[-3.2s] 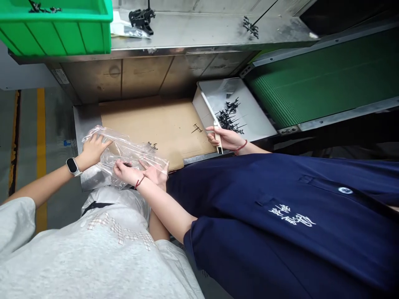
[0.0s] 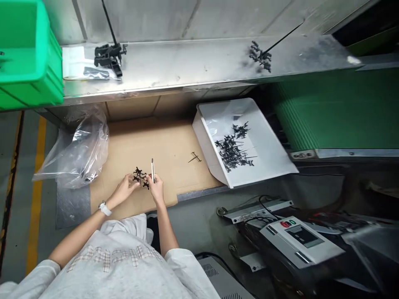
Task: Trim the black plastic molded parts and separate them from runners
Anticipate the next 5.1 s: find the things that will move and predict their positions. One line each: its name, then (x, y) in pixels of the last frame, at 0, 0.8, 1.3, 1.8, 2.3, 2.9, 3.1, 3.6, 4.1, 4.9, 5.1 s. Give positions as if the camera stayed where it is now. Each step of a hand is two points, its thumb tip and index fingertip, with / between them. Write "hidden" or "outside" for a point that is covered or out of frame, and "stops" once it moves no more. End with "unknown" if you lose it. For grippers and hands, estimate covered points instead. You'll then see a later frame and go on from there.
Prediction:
utility knife: (153, 170) (142, 179) (149, 189) (186, 186) (214, 196) (191, 191) (185, 190) (204, 189) (219, 182) (216, 186) (224, 188)
black plastic runner with molded parts: (141, 178) (130, 176) (135, 172) (130, 169) (156, 178) (156, 184) (152, 184) (157, 186) (170, 178) stops
left hand: (136, 182)/(133, 177) (124, 182)/(123, 185) (142, 186)/(139, 187) (152, 182)/(146, 184) (173, 196)/(168, 199) (163, 198)/(159, 199) (163, 196)/(159, 196) (178, 197)/(167, 200) (181, 186)/(171, 186) (186, 192)/(171, 191) (189, 190)/(174, 192)
right hand: (145, 173)/(145, 178) (134, 183)/(138, 180) (141, 194)/(140, 190) (163, 183)/(164, 184) (184, 190)/(178, 189) (173, 197)/(169, 196) (170, 197)/(165, 195) (182, 197)/(176, 195) (197, 187)/(192, 187) (197, 188)/(189, 188) (202, 184)/(194, 188)

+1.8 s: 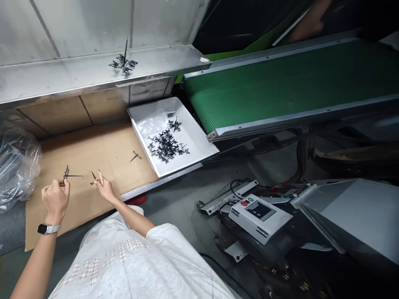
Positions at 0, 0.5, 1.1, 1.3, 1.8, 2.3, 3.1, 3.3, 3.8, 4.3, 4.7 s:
utility knife: (101, 177) (109, 176) (99, 177) (97, 178) (107, 174) (120, 166) (104, 168) (111, 168) (87, 191) (101, 169) (98, 173)
black plastic runner with molded parts: (67, 174) (88, 179) (91, 185) (90, 186) (96, 186) (103, 176) (97, 175) (96, 176) (88, 180) (86, 188) (82, 191)
left hand: (69, 180)/(66, 183) (76, 186)/(76, 191) (72, 190)/(76, 193) (75, 189)/(79, 191) (88, 187)/(90, 194) (77, 175)/(84, 179) (87, 180)/(80, 183) (82, 177)/(80, 182) (80, 175)/(77, 182) (72, 176)/(71, 182) (65, 180)/(62, 186)
right hand: (92, 181)/(95, 181) (91, 180)/(94, 181) (89, 189)/(88, 190) (90, 191)/(87, 190) (101, 188)/(95, 187) (109, 176)/(107, 177) (92, 174)/(94, 177) (96, 170)/(98, 175) (75, 192)/(76, 189) (94, 174)/(93, 173) (95, 177)/(90, 171)

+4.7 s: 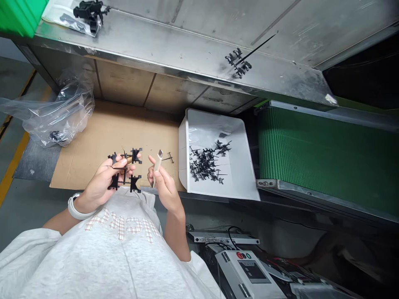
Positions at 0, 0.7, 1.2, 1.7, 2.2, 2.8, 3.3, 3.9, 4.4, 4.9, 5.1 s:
utility knife: (156, 166) (156, 161) (155, 168) (157, 167) (153, 162) (142, 170) (148, 170) (158, 163) (162, 163) (162, 174) (161, 173)
black plastic runner with molded parts: (125, 170) (122, 164) (121, 161) (127, 159) (121, 156) (119, 155) (120, 156) (126, 176) (125, 177) (127, 181) (127, 183)
left hand: (132, 160)/(120, 162) (122, 159)/(116, 158) (119, 157)/(114, 155) (125, 155)/(120, 156) (120, 154)/(114, 153) (117, 152)/(111, 151) (118, 155)/(112, 154) (134, 165)/(128, 163) (139, 171)/(125, 165) (144, 174)/(127, 170) (145, 176)/(128, 171)
right hand: (155, 170)/(145, 158) (152, 172)/(152, 166) (151, 172)/(150, 172) (143, 168)/(145, 168) (147, 168)/(142, 163) (131, 176)/(134, 172) (130, 175)/(135, 170) (147, 174)/(143, 171) (160, 170)/(150, 162) (156, 179)/(151, 159) (150, 185)/(152, 159)

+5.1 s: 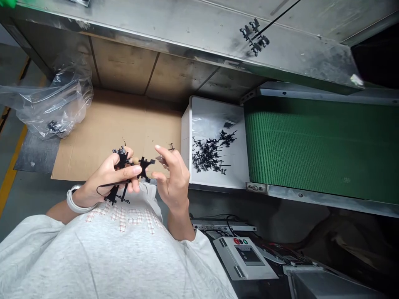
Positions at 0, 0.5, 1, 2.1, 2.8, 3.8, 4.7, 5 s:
utility knife: (163, 163) (163, 165) (164, 165) (163, 166) (165, 167) (165, 167) (159, 170) (157, 171)
right hand: (152, 176)/(153, 148) (151, 170)/(151, 153) (152, 170)/(153, 161) (152, 168)/(154, 163) (152, 170)/(155, 162) (151, 169)/(155, 163) (143, 174)/(150, 168) (143, 174)/(149, 169)

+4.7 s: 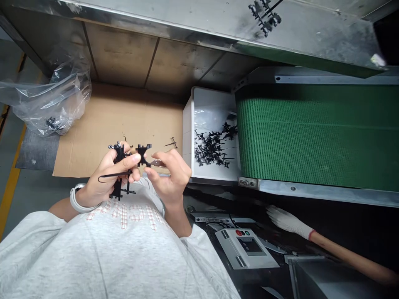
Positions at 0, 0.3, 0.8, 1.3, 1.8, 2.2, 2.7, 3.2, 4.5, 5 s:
utility knife: (160, 164) (158, 165) (160, 163) (156, 162) (160, 158) (159, 157) (158, 158) (159, 162) (170, 150) (168, 155)
black plastic runner with molded parts: (127, 167) (127, 167) (127, 165) (127, 163) (129, 160) (129, 159) (130, 160) (130, 161) (140, 158) (131, 149)
left hand: (145, 159)/(126, 156) (144, 155)/(126, 155) (143, 153)/(125, 154) (143, 150)/(126, 153) (145, 147)/(130, 150) (145, 146)/(130, 149) (149, 147)/(132, 151) (148, 148)/(137, 151) (142, 144)/(146, 147) (130, 134)/(135, 141)
right hand: (143, 168)/(151, 162) (144, 168)/(150, 163) (141, 167)/(149, 161) (143, 161)/(149, 161) (143, 159)/(151, 156) (145, 157)/(150, 155) (145, 159)/(151, 156) (145, 162)/(151, 158) (155, 141)/(151, 153) (158, 144)/(154, 152)

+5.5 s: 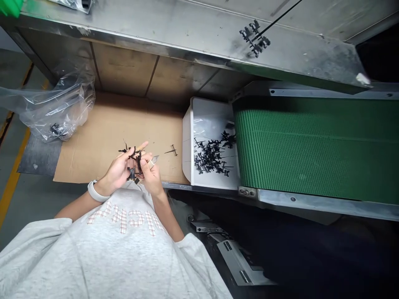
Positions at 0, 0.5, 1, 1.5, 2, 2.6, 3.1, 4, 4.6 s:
utility knife: (149, 165) (153, 169) (173, 166) (170, 162) (170, 159) (139, 149) (134, 152) (133, 159) (146, 158)
black plastic runner with molded parts: (136, 162) (147, 162) (160, 161) (154, 156) (162, 153) (133, 146) stops
small black molded part: (137, 155) (136, 152) (129, 155) (135, 164) (135, 162) (123, 160) (124, 167) (107, 160) (118, 150)
small black molded part: hidden hidden (119, 149) (123, 151) (127, 153) (112, 150) (117, 156) (118, 156) (129, 150)
left hand: (135, 146)/(147, 144) (136, 147)/(144, 141) (135, 152)/(130, 151) (149, 162)/(145, 172) (140, 152)/(135, 164) (129, 149)/(127, 161) (131, 161)/(129, 171) (111, 163)/(111, 160) (119, 152)/(120, 153)
right hand: (142, 158)/(139, 166) (160, 152)/(153, 162) (169, 157)/(161, 163) (158, 155)/(152, 160) (172, 150)/(163, 156) (135, 146)/(135, 150) (120, 157)/(123, 160) (120, 155)/(122, 159) (130, 151)/(131, 154)

